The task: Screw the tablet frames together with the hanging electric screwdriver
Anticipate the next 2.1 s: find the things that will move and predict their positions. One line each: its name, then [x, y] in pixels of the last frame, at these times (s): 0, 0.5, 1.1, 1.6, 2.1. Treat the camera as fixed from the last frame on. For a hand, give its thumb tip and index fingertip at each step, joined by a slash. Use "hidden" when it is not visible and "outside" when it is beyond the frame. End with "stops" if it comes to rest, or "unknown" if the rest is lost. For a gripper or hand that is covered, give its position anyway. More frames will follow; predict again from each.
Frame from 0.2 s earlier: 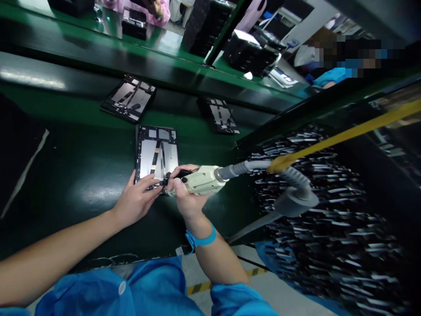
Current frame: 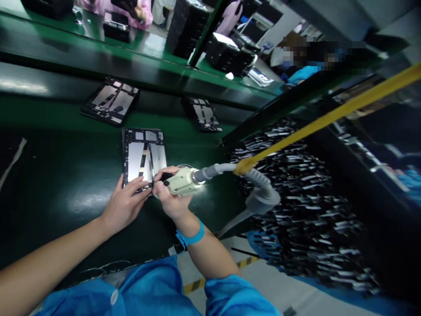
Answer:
pale green electric screwdriver: [183, 182] [223, 176] [220, 173] [225, 176] [182, 178]
right hand: [156, 182]/[161, 174] [200, 169]/[204, 166] [199, 167]/[202, 165] [195, 168]/[202, 163] [155, 178]/[163, 168]

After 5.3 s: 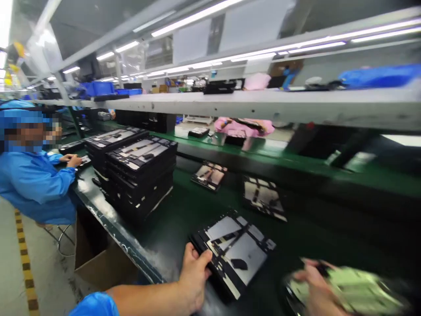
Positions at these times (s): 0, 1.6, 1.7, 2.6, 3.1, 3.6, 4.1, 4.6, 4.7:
pale green electric screwdriver: hidden [337, 285] [342, 288] [385, 313] outside outside outside [307, 278] [305, 277]
open black tablet frame: [234, 250] [243, 274] [243, 271] [243, 272] [245, 250] [245, 245] stops
left hand: [210, 247]/[203, 243] [231, 315]/[235, 307] [228, 314]/[235, 308] [225, 308]/[237, 314] [232, 286]/[240, 288] [231, 282]/[240, 285] [238, 278]/[245, 280] stops

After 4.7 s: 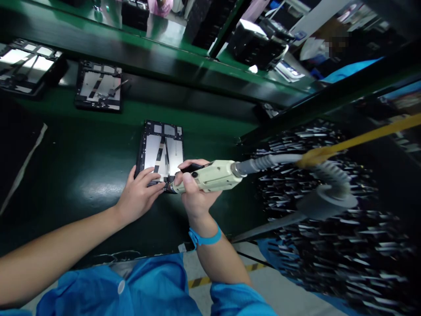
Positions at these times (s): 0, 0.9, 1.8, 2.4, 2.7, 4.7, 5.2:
pale green electric screwdriver: hidden hidden [282, 173] [283, 174] hidden hidden [386, 214]
open black tablet frame: [99, 86] [99, 86] [99, 86] [99, 86] [99, 86] [8, 50] [39, 51]
left hand: [160, 189]/[166, 186] [160, 189]/[165, 186] [158, 189]/[164, 186] [159, 190]/[164, 186] [160, 192]/[164, 182] [38, 60]/[20, 55] unknown
right hand: [184, 173]/[193, 163] [181, 176]/[186, 169] [224, 164]/[227, 163] [227, 163]/[231, 162] [186, 170]/[196, 161] [192, 174]/[192, 170] [187, 175]/[186, 170]

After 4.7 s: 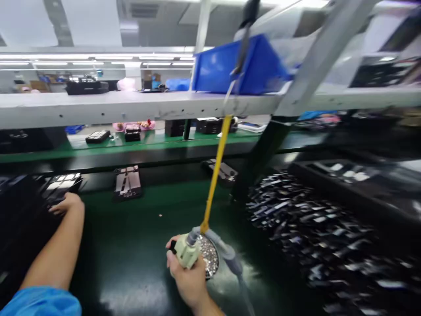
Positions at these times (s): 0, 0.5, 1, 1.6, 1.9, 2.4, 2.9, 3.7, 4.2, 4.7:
pale green electric screwdriver: [187, 251] [198, 251] [213, 281] [191, 282] [165, 261] stops
open black tablet frame: [62, 186] [79, 185] [95, 183] [118, 221] [127, 237] [148, 273] [146, 286] [143, 273] stops
right hand: [169, 249]/[172, 245] [167, 251]/[168, 246] [173, 240]/[171, 236] [172, 231]/[177, 220] [186, 258]/[196, 233] unknown

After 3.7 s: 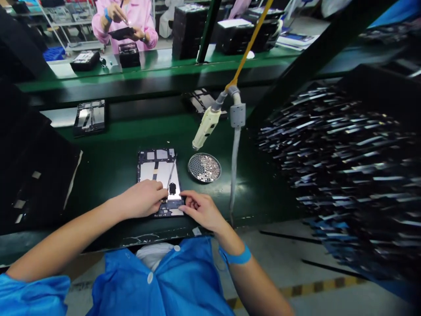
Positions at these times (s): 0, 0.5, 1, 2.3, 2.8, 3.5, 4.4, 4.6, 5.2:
pale green electric screwdriver: [207, 127] [207, 127] [207, 127] [207, 127] [195, 133] [224, 147] [226, 155] [228, 153] [189, 160]
open black tablet frame: [159, 181] [159, 181] [160, 181] [160, 181] [163, 163] [164, 158] stops
left hand: [159, 202]/[163, 201] [159, 216]/[165, 210] [155, 212]/[165, 207] [155, 217]/[163, 212] [162, 193]/[167, 190] [164, 187]/[169, 184] [164, 188]/[169, 184] [165, 186]/[170, 184] [166, 186]/[172, 182]
right hand: [179, 206]/[179, 195] [179, 205]/[178, 195] [179, 205]/[179, 195] [180, 204]/[180, 194] [182, 150]/[192, 134] [202, 150]/[206, 144] [205, 156]/[210, 150] [207, 153]/[213, 148] [170, 166]/[174, 155]

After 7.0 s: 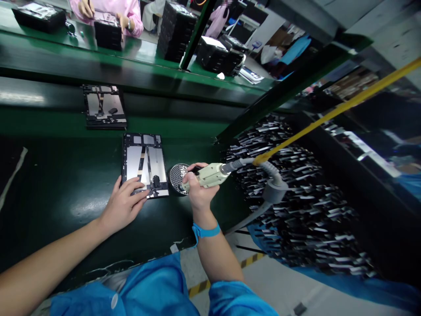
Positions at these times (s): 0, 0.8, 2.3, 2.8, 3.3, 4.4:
pale green electric screwdriver: [210, 176] [176, 180] [174, 181] [165, 183] [172, 172] [187, 161]
open black tablet frame: [145, 165] [145, 165] [134, 109] [142, 107] stops
open black tablet frame: [105, 106] [105, 106] [105, 106] [89, 99] [70, 91] [155, 196]
left hand: [142, 198]/[149, 194] [145, 199]/[149, 190] [134, 133]/[132, 127] unknown
right hand: [190, 172]/[196, 167] [150, 181]/[156, 170] [155, 184]/[156, 177] [155, 190]/[157, 187] [163, 182]/[165, 179] [171, 166]/[173, 161]

